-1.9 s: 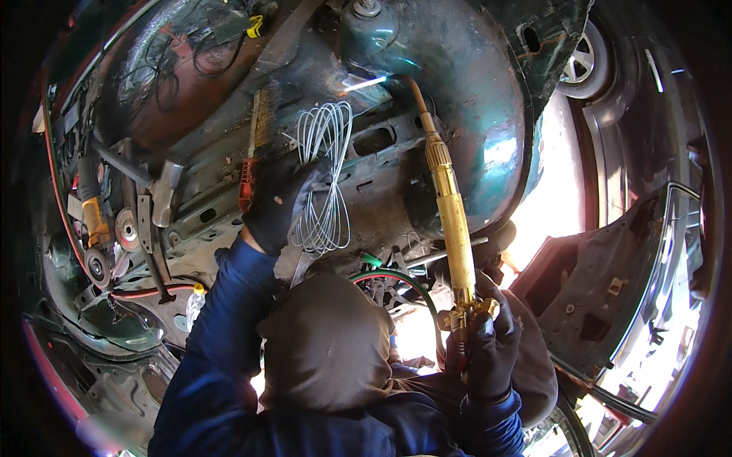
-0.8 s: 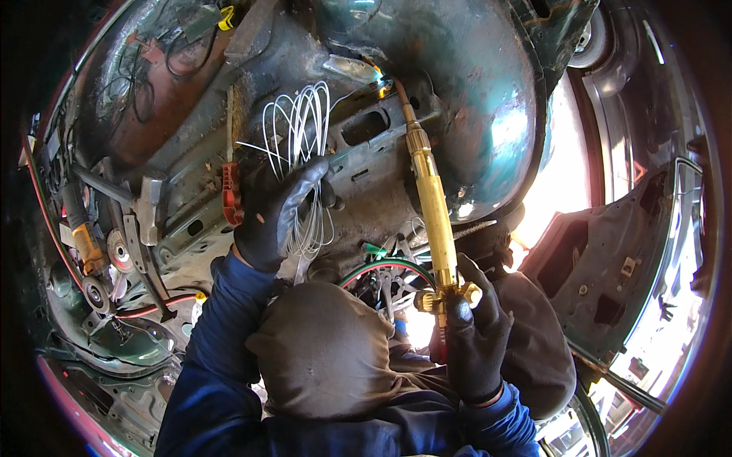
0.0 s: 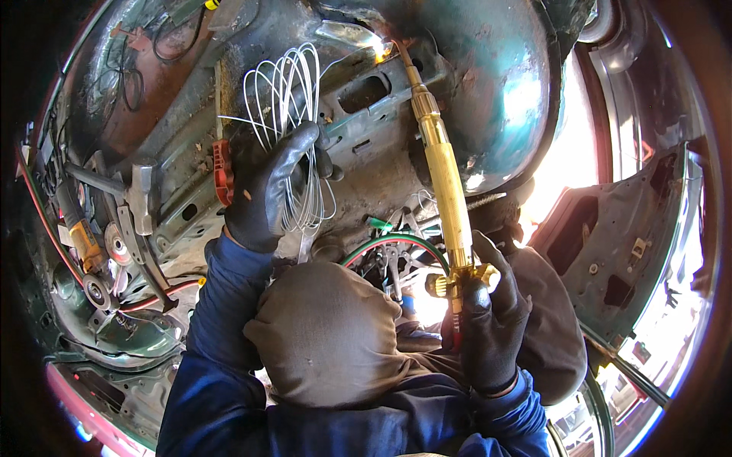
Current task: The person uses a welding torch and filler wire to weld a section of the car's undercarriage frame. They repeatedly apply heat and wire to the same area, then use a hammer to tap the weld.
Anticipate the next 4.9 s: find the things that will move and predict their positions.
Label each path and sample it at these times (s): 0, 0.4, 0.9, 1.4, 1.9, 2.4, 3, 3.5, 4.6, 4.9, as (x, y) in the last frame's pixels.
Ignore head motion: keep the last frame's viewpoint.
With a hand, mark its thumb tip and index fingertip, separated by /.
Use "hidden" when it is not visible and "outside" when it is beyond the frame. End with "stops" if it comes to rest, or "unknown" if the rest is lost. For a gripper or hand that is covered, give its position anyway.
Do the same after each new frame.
left hand: (297, 148)/(316, 127) (293, 137)/(314, 114) (290, 127)/(317, 114) (296, 138)/(319, 116) (298, 144)/(317, 119) (301, 135)/(321, 118) (303, 140)/(323, 118) (292, 125)/(313, 111) (307, 128)/(323, 115) (306, 130)/(323, 117)

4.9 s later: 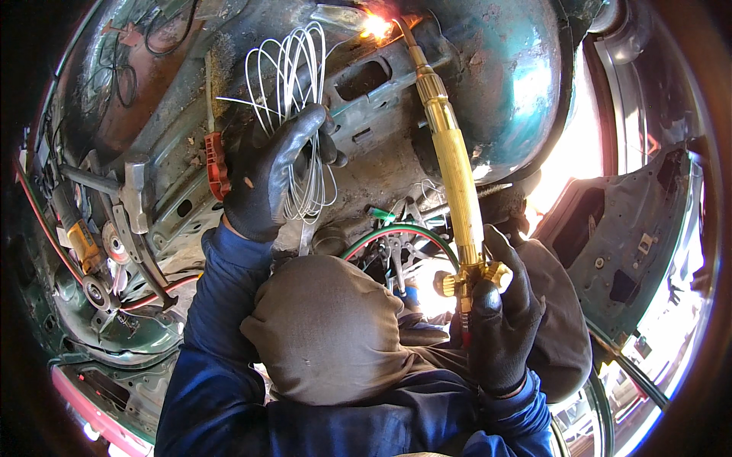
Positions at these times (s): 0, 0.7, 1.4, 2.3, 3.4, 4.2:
brass welding torch with hoses: (455, 166) (455, 165) (455, 166) (457, 166) (560, 244) (548, 178)
coil of silver filler wire: (296, 120) (298, 118) (300, 118) (278, 127) (537, 432) (537, 435)
left hand: (302, 124)/(321, 109) (309, 128)/(321, 106) (307, 120)/(321, 108) (275, 128)/(305, 111) (500, 441)/(541, 407) (512, 426)/(547, 413)
right hand: (487, 288)/(489, 236) (490, 285)/(485, 240) (488, 286)/(487, 238) (493, 286)/(492, 234) (562, 381)/(531, 347) (569, 308)/(531, 295)

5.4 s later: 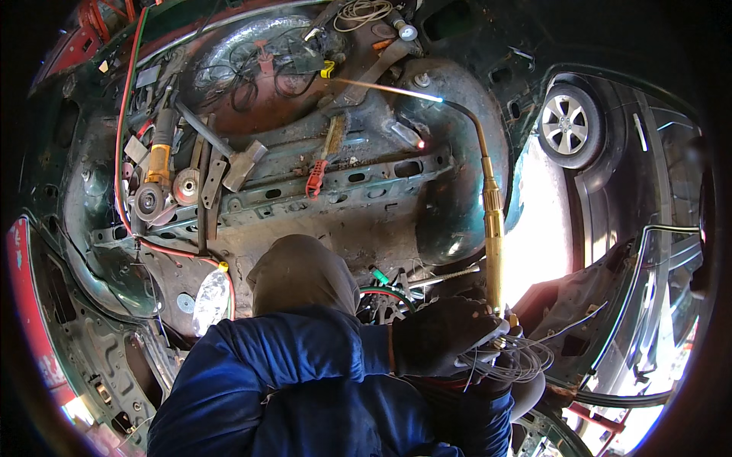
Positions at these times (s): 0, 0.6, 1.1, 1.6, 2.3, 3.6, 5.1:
brass welding torch with hoses: (494, 235) (495, 235) (488, 233) (478, 251) (428, 225) (425, 232) (425, 233)
coil of silver filler wire: (510, 359) (513, 356) (512, 339) (466, 242) (394, 205) stops
left hand: (489, 357)/(507, 323) (493, 356)/(507, 320) (489, 349)/(507, 306) (473, 265)/(471, 238) (406, 236)/(419, 218) (401, 244)/(415, 226) (408, 241)/(419, 221)
right hand: (522, 335)/(495, 330) (514, 330)/(492, 323) (508, 330)/(487, 321) (488, 353)/(466, 337) (448, 303)/(455, 256) (418, 309)/(438, 265) (416, 308)/(438, 263)

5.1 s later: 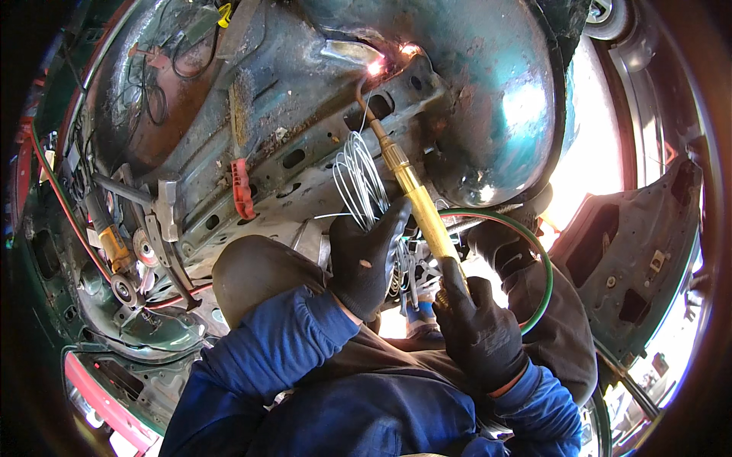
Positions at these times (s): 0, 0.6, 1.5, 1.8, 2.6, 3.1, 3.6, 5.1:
left hand: (398, 231)/(408, 197) (400, 230)/(409, 196) (399, 225)/(409, 198) (393, 228)/(404, 196) (388, 235)/(401, 196) (395, 222)/(399, 205) (395, 218)/(401, 202) (400, 213)/(402, 201)
right hand: (424, 330)/(448, 264) (421, 336)/(450, 264) (425, 329)/(451, 263) (439, 316)/(450, 262) (437, 320)/(453, 262) (434, 322)/(453, 261) (435, 319)/(453, 260) (441, 315)/(455, 258)

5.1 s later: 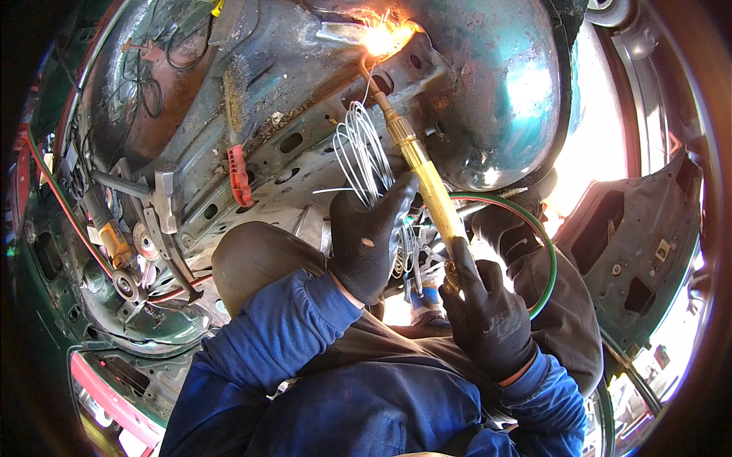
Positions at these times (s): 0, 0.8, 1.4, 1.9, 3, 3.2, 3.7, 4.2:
brass welding torch with hoses: (431, 185) (432, 187) (433, 182) (433, 180) (306, 293) (183, 300) (189, 320) (175, 325)
coil of silver filler wire: (366, 166) (366, 167) (369, 163) (368, 160) (216, 266) (141, 299) (128, 305) (121, 313)
left hand: (401, 197)/(404, 184) (398, 204)/(402, 189) (397, 205)/(411, 181) (399, 200)/(411, 179) (239, 275)/(282, 221) (121, 299)/(141, 246) (135, 316)/(158, 268) (133, 328)/(147, 278)
right hand: (445, 302)/(459, 242) (429, 318)/(460, 245) (447, 298)/(461, 238) (449, 297)/(459, 237) (377, 417)/(386, 339) (560, 205)/(552, 164) (461, 211)/(463, 202) (503, 244)/(506, 225)

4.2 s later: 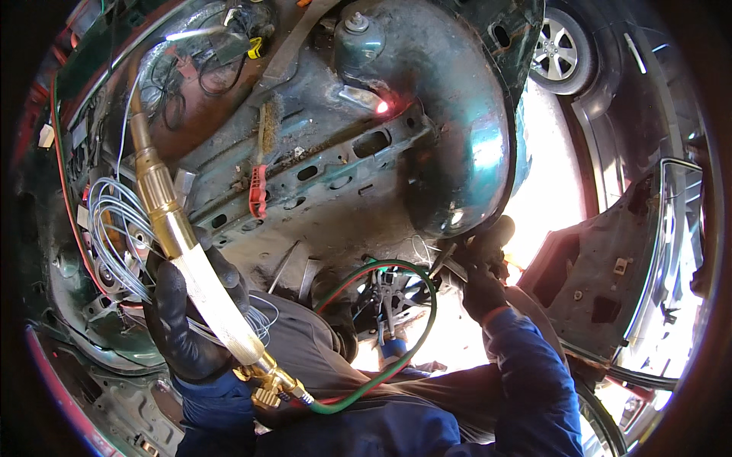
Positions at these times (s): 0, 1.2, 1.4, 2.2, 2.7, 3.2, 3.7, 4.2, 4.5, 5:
brass welding torch with hoses: (199, 280) (199, 249) (216, 246) (552, 206) (529, 200) (434, 247) (428, 254) (430, 263) stops
coil of silver filler wire: (143, 251) (142, 236) (156, 228) (480, 185) (194, 282) (248, 312) hidden hidden hidden hidden
small metal-handled hammer: (444, 256) (412, 217) (435, 263) hidden hidden hidden hidden (406, 305) (401, 300) (414, 298)
left hand: (152, 268)/(184, 229) (153, 234)/(180, 208) (158, 239)/(174, 197) (486, 245)/(444, 196) (213, 298)/(205, 284) (263, 326)/(234, 311) (302, 305)/(289, 288) (307, 288)/(295, 276) (310, 280)/(298, 271) (305, 267)/(293, 263)
right hand: (471, 285)/(473, 269) (429, 250)/(433, 237) (446, 276)/(449, 264) (531, 335)/(513, 311) (520, 344)/(517, 324) (485, 306)/(481, 298) (462, 249)/(463, 239) (422, 288)/(423, 282) (381, 309)/(412, 295) (419, 319)/(424, 321)

